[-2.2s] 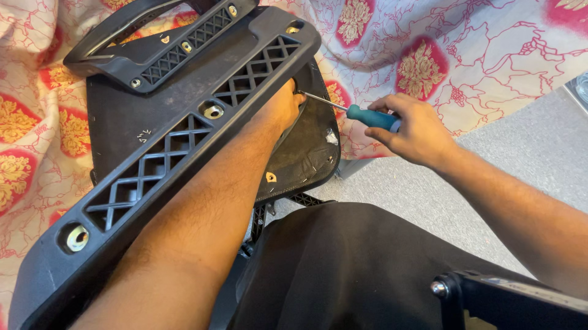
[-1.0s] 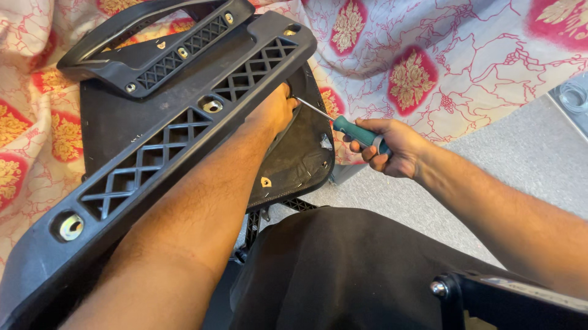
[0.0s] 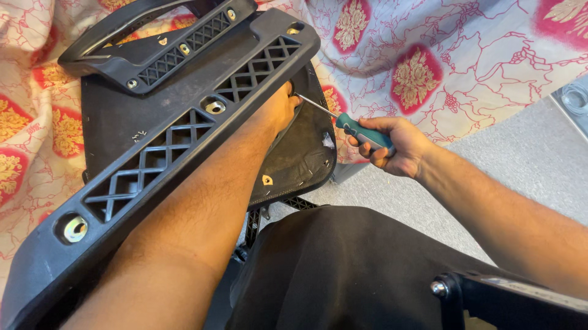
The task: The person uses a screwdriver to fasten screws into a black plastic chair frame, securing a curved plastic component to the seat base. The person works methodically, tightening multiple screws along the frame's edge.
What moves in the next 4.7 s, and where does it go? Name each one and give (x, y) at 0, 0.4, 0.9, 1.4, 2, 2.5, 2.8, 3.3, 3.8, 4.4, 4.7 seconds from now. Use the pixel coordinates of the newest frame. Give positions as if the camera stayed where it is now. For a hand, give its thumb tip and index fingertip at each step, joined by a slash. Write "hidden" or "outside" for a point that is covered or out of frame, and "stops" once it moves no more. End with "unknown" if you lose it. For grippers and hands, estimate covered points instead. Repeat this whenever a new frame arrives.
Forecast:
teal-handled screwdriver: (348, 124) (332, 121) (334, 124) (332, 124) (339, 120) (342, 123) (342, 121) (340, 121) (338, 124) (337, 126) (343, 120)
black plastic loop armrest: (179, 148) hidden hidden hidden hidden (179, 131) (176, 133) (173, 138) (159, 134) (168, 139) (176, 130)
right hand: (362, 120)/(352, 129) (338, 137)/(345, 118) (340, 142)/(347, 129) (339, 134)/(344, 126) (348, 137)/(348, 124) (358, 114)/(348, 125) (346, 131)/(354, 119) (343, 139)/(344, 130) (347, 144)/(346, 126) (341, 142)/(346, 127) (351, 115)/(340, 124)

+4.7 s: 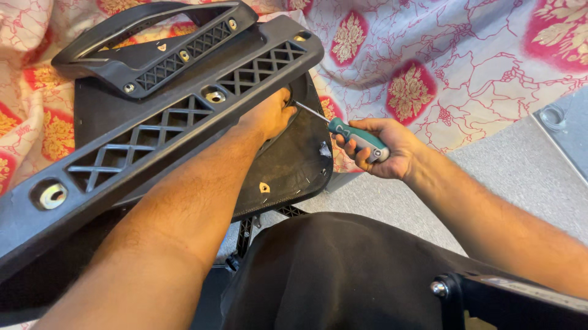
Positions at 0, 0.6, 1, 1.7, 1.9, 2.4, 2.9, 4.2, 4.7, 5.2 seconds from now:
teal-handled screwdriver: (341, 127) (335, 130) (330, 130) (333, 126) (336, 125) (334, 130) (331, 125) (338, 136) (332, 139) (327, 143)
black plastic loop armrest: (175, 132) (173, 135) (181, 144) (165, 138) (165, 133) (167, 137) (171, 143) (155, 189) (157, 191) (160, 190)
left hand: (295, 112)/(286, 105) (292, 108)/(283, 101) (292, 106)/(281, 101) (291, 109)/(281, 103) (291, 110)/(281, 106) (292, 107)/(282, 103) (286, 114)/(279, 100) (300, 124)/(284, 92) stops
right hand: (349, 123)/(338, 132) (345, 126)/(336, 131) (344, 135)/(337, 136) (343, 142)/(349, 125) (343, 140)/(347, 124) (341, 143)/(338, 135) (335, 143)/(342, 124) (342, 157)/(350, 137) (338, 157)/(336, 148) (341, 152)/(336, 148)

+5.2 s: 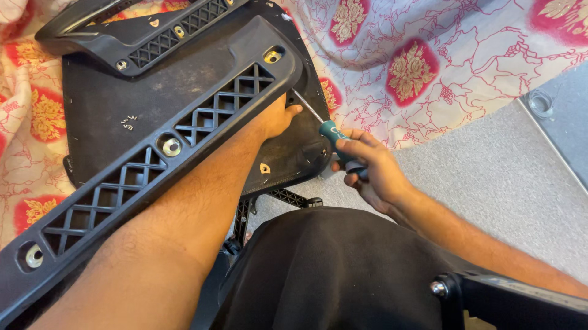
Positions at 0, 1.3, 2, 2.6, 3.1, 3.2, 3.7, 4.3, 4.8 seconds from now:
teal-handled screwdriver: (329, 130) (330, 127) (331, 130) (331, 129) (338, 149) (355, 142) (349, 74) (355, 149) (335, 154)
black plastic loop armrest: (154, 177) (146, 173) (152, 174) (152, 178) (135, 171) (126, 161) (127, 120) (234, 116) (216, 97)
left hand: (300, 108)/(283, 79) (295, 108)/(277, 75) (297, 108)/(281, 75) (296, 108)/(280, 65) (299, 97)/(282, 76) (301, 102)/(284, 81) (318, 183)/(303, 168) (302, 218)/(264, 207) (219, 202)/(223, 173)
right hand: (344, 141)/(338, 136) (334, 152)/(337, 133) (347, 128)/(330, 134) (341, 144)/(340, 134) (355, 159)/(350, 164) (366, 161)/(355, 153) (326, 114)/(337, 95) (333, 160)/(338, 157) (314, 171)/(315, 163)

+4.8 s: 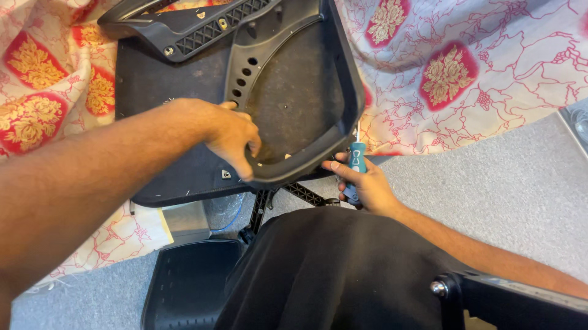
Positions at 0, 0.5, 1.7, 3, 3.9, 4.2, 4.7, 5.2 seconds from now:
teal-handled screwdriver: (357, 151) (359, 133) (317, 137) (333, 110) (334, 116) (334, 117) (310, 101) (292, 94)
black plastic loop armrest: (253, 82) (213, 77) stops
left hand: (242, 182)/(248, 158) (183, 118)/(177, 103) (169, 106)/(168, 102) (269, 137)/(268, 136) (271, 146)/(270, 143) (267, 142)/(269, 146) (264, 148)/(271, 145) (264, 147)/(271, 144)
right hand: (335, 165)/(337, 159) (350, 160)/(350, 129) (325, 160)/(329, 136) (342, 114)/(368, 88) (342, 119)/(365, 89) (342, 122)/(365, 89) (315, 103)/(334, 64) (294, 86)/(307, 46)

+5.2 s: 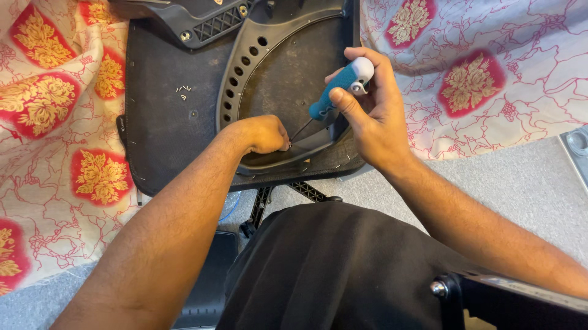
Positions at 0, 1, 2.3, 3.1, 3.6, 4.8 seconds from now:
teal-handled screwdriver: (329, 101) (324, 97) (304, 90) (307, 93) (302, 103) (301, 100)
right hand: (333, 93)/(350, 53) (324, 89)/(338, 51) (299, 92)/(303, 28) (301, 95)/(305, 35) (294, 112)/(290, 58) (300, 112)/(294, 51)

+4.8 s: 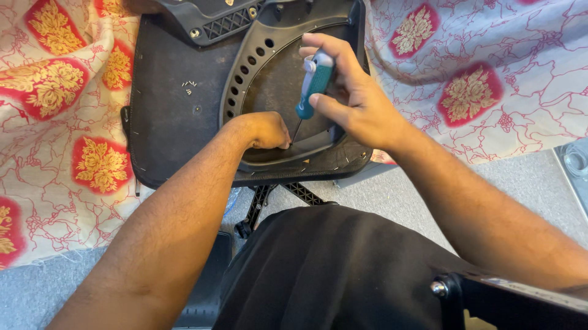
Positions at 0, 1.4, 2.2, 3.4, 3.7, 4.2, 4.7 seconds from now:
right hand: (307, 109)/(305, 49) (311, 103)/(316, 43) (296, 102)/(305, 58) (305, 98)/(321, 50) (297, 109)/(299, 51) (305, 88)/(314, 32) (300, 97)/(303, 39)

